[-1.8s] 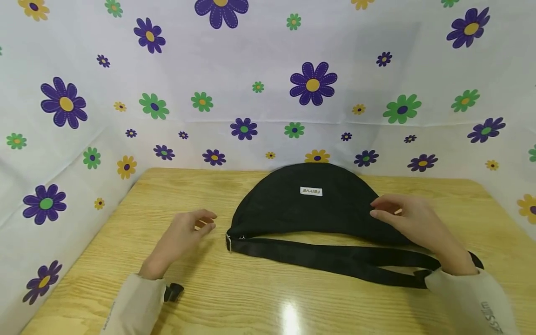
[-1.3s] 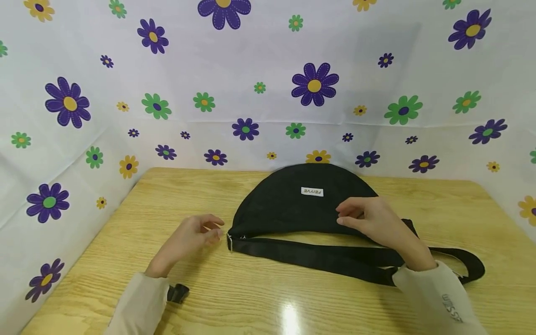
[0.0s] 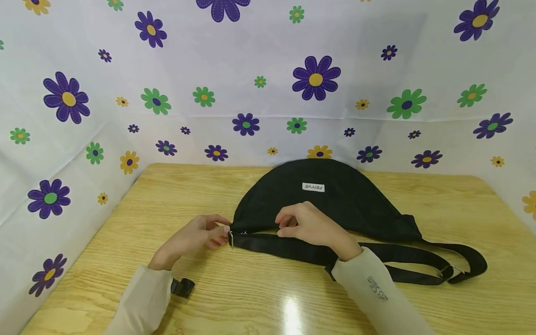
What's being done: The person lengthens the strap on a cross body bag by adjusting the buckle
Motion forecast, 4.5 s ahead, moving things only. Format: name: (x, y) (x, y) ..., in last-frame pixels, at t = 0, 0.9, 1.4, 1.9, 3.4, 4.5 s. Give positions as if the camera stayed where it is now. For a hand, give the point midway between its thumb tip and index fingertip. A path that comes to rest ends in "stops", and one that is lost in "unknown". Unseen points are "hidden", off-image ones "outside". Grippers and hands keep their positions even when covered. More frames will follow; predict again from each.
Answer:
left hand: (234, 225) (237, 224) (239, 224) (238, 221) (245, 222) (247, 219)
right hand: (278, 228) (259, 238) (255, 235) (256, 231) (259, 223) (263, 221)

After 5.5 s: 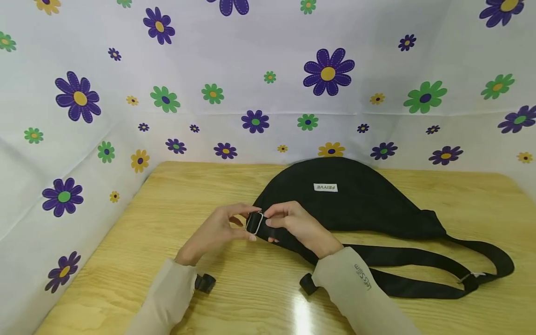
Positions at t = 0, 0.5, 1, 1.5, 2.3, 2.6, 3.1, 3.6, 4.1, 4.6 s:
right hand: (266, 220) (273, 226) (264, 224) (272, 228) (275, 227) (279, 226) (269, 224) (273, 228) (270, 226) (264, 222)

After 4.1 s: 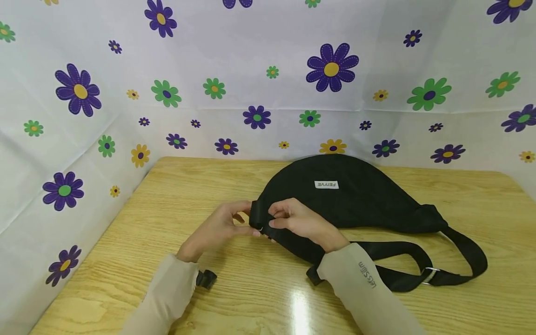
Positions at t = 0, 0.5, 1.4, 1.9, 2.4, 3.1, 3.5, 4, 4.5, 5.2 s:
left hand: (263, 222) (263, 223) (260, 217) (259, 216) (254, 213) (251, 211) (250, 210) (248, 210) (250, 211) (304, 217)
right hand: (271, 222) (265, 219) (256, 215) (260, 216) (275, 216) (291, 220) (299, 222) (309, 224) stops

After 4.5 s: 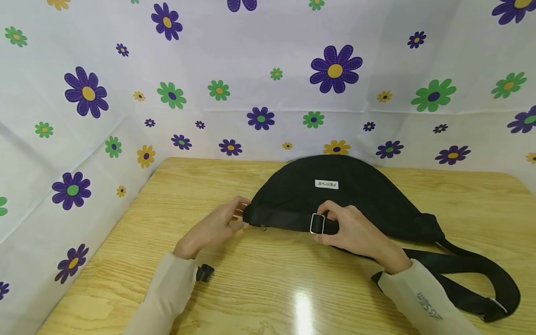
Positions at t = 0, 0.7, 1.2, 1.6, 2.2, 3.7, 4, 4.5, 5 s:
left hand: (253, 211) (308, 218) (317, 223) (317, 224) (316, 222) (315, 213) (322, 222) (314, 211) (322, 224)
right hand: (316, 225) (314, 225) (313, 224) (326, 224) (330, 226) (333, 228) (327, 225) stops

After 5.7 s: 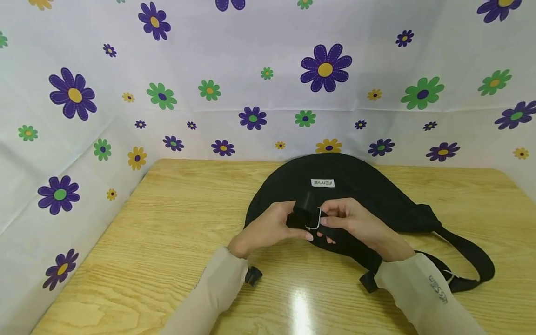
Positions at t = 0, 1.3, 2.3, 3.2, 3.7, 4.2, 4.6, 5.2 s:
left hand: (313, 225) (307, 217) (301, 220) (289, 214) (279, 210) (278, 211) (281, 214) (277, 236)
right hand: (319, 220) (308, 215) (315, 221) (328, 221) (335, 222) (337, 223) (338, 225) (339, 238)

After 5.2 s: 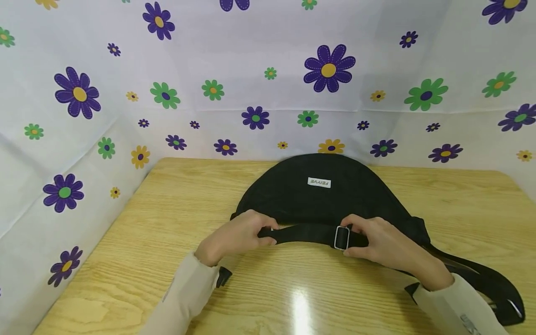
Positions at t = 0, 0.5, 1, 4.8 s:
left hand: (279, 236) (265, 242) (259, 234) (253, 237)
right hand: (341, 238) (360, 238) (392, 241) unknown

